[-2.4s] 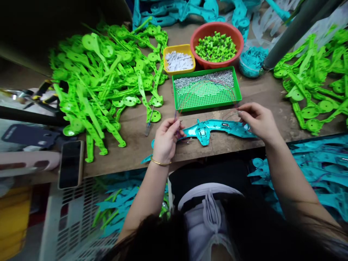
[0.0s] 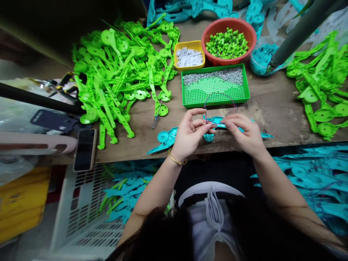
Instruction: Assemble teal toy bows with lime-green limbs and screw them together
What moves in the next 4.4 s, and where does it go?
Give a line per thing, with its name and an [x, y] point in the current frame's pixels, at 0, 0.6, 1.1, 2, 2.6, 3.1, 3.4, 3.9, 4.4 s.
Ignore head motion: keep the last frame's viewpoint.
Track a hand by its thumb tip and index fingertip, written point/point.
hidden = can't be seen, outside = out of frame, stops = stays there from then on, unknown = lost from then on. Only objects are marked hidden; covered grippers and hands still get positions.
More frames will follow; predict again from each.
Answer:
thin LED wire harness: [219, 96] [215, 102] [206, 118] [210, 128] [207, 121] [206, 121] [206, 122] [203, 124] [199, 124]
left hand: [214, 125]/[206, 113] [201, 120]/[203, 117] [185, 110]/[186, 111] [212, 132]/[215, 132] [202, 128]/[203, 128] [200, 130]/[201, 131] [201, 131]/[201, 131] [194, 127]/[194, 129] [186, 128]/[186, 130]
right hand: [226, 125]/[221, 127] [216, 138]/[216, 143] unknown

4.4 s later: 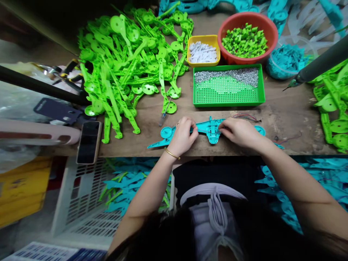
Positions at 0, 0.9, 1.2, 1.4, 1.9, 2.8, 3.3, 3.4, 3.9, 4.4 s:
teal bow body: [213, 130] [214, 131] [213, 132] [213, 132] [221, 120] [238, 133] [235, 132] [234, 133] [234, 133] [240, 132]
thin LED wire harness: [212, 126] [211, 126] [211, 126] [211, 126] [202, 119] [177, 137] [168, 138] [168, 138] [168, 138] hidden
lime-green limb half: [165, 94] [165, 94] [165, 94] [165, 94] [165, 94] [165, 94] [165, 94] [165, 94] [160, 96] [182, 129]
small clear-handled screwdriver: [164, 115] [164, 115] [164, 115] [164, 115] [164, 115] [164, 115] [232, 103] [250, 99] [282, 106] [282, 106]
left hand: [196, 128]/[195, 130] [192, 127]/[192, 129] [191, 126]/[192, 129] [189, 123]/[188, 126] [171, 116]/[168, 119] [146, 137]/[144, 133] [183, 151]/[185, 143] [164, 131]/[165, 123] [156, 122]/[159, 108] [185, 150]/[180, 133]
right hand: [221, 129]/[219, 130] [226, 131]/[220, 130] [224, 137]/[218, 137] [226, 135]/[218, 130] [251, 149]/[269, 132] [254, 115]/[244, 100] [201, 113]/[200, 111] [245, 109]/[248, 104] [193, 132]/[193, 127] unknown

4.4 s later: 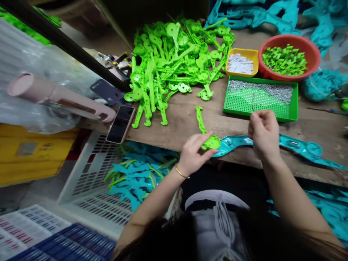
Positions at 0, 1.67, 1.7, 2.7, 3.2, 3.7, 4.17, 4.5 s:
teal bow body: [275, 142] [274, 133] [275, 132] [272, 132] [270, 128] [276, 131] [274, 131] [271, 130]
thin LED wire harness: hidden [249, 156] [247, 155] [204, 130] [203, 131] [206, 133] stops
lime-green limb half: [204, 130] [206, 135] [205, 135] [207, 135] [205, 135] [206, 138] stops
left hand: [213, 148]/[210, 131] [230, 148]/[225, 135] [227, 147]/[223, 135] [193, 124]/[195, 125] [196, 124]/[197, 127] [196, 129]/[198, 128] [194, 128]/[196, 124] [200, 133]/[204, 130]

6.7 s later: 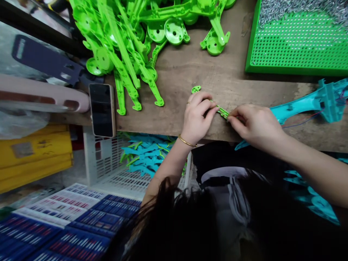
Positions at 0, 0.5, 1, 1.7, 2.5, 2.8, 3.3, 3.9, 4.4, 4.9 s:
teal bow body: [331, 100] [330, 99] [329, 100] [333, 98] [347, 98] [346, 98] [344, 95] [342, 97] [342, 97] outside
thin LED wire harness: [223, 110] [225, 110] [223, 111] [221, 112] [224, 117] [226, 117] [235, 119] [239, 119] [246, 118] [262, 115]
lime-green limb half: [223, 113] [223, 113] [223, 114] [221, 115] [223, 117] [223, 116] [227, 115] [229, 115] [230, 115] [226, 112]
left hand: [218, 107]/[216, 109] [218, 106]/[215, 108] [217, 105]/[215, 109] [217, 106]/[216, 109] [217, 107]/[216, 106] [222, 121]/[226, 116] [236, 128]/[239, 121] [235, 128]/[240, 121] [238, 124]/[241, 120] [277, 133]/[270, 116]
right hand: [231, 117]/[230, 120] [233, 116]/[232, 118] [231, 114]/[232, 115] [228, 116]/[231, 117] [239, 130]/[235, 129] [238, 129]/[235, 129] [252, 123]/[250, 124] [261, 115]/[261, 118] [281, 115]/[277, 116] [288, 111]/[280, 111]

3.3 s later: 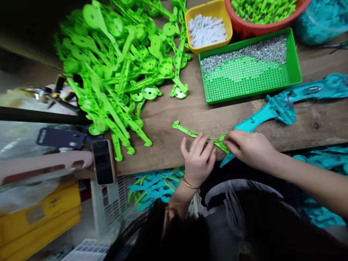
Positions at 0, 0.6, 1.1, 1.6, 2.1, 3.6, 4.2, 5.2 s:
teal bow body: [282, 107] [284, 107] [284, 107] [289, 104] [289, 101] [286, 108] stops
thin LED wire harness: [215, 139] [220, 139] [224, 137] [237, 129] [239, 127] [217, 136] stops
lime-green limb half: [207, 139] [208, 138] [209, 139] [205, 137] [205, 137] [209, 137] [209, 137] [199, 133]
translucent blade insert: hidden hidden hidden hidden hidden hidden [299, 162] [197, 137]
left hand: [214, 150]/[215, 144] [214, 149]/[216, 143] [215, 147]/[216, 142] [251, 144]/[241, 132] [250, 144]/[241, 132] [198, 146]/[198, 140] [278, 185]/[263, 158] [175, 131]/[177, 123]
right hand: [226, 142]/[227, 143] [231, 133]/[234, 135] [247, 130]/[247, 130] [251, 125]/[248, 125] [257, 118]/[255, 118] unknown

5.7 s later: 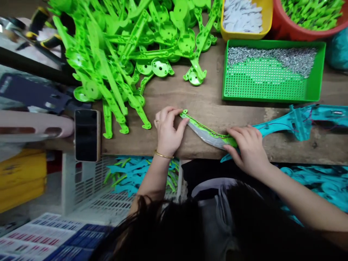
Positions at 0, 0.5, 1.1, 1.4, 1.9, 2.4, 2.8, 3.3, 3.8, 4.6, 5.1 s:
teal bow body: [300, 122] [298, 121] [305, 122] [306, 126] [307, 126] [308, 125] [309, 123] outside [300, 122] [299, 120] [298, 112]
lime-green limb half: [215, 135] [213, 132] [217, 135] [216, 136] [215, 135] [216, 135] [217, 135] [233, 139] [212, 137] [213, 138] [207, 137]
translucent blade insert: [208, 137] [208, 137] [208, 137] [208, 137] [208, 137] [208, 137] [208, 137] [208, 137] [208, 137] [207, 139] [203, 146]
lime-green limb cover half: hidden hidden hidden hidden hidden hidden outside [255, 111] [211, 132] [212, 134] [206, 134]
left hand: [187, 118]/[182, 111] [182, 86]/[182, 81] [177, 60]/[177, 59] [185, 49]/[178, 42] [149, 32]/[150, 29] [152, 23]/[151, 25] outside [221, 86]/[239, 88] [173, 119]/[169, 109] [185, 116]/[180, 106] [204, 131]/[194, 125]
right hand: [225, 145]/[226, 131] [225, 144]/[228, 130] [235, 143]/[234, 132] [234, 145]/[233, 135] [236, 147]/[234, 137] [240, 145]/[239, 136] [246, 141]/[244, 132] [277, 142]/[301, 101] [229, 144]/[226, 133] [226, 146]/[223, 136] [216, 148]/[222, 137]

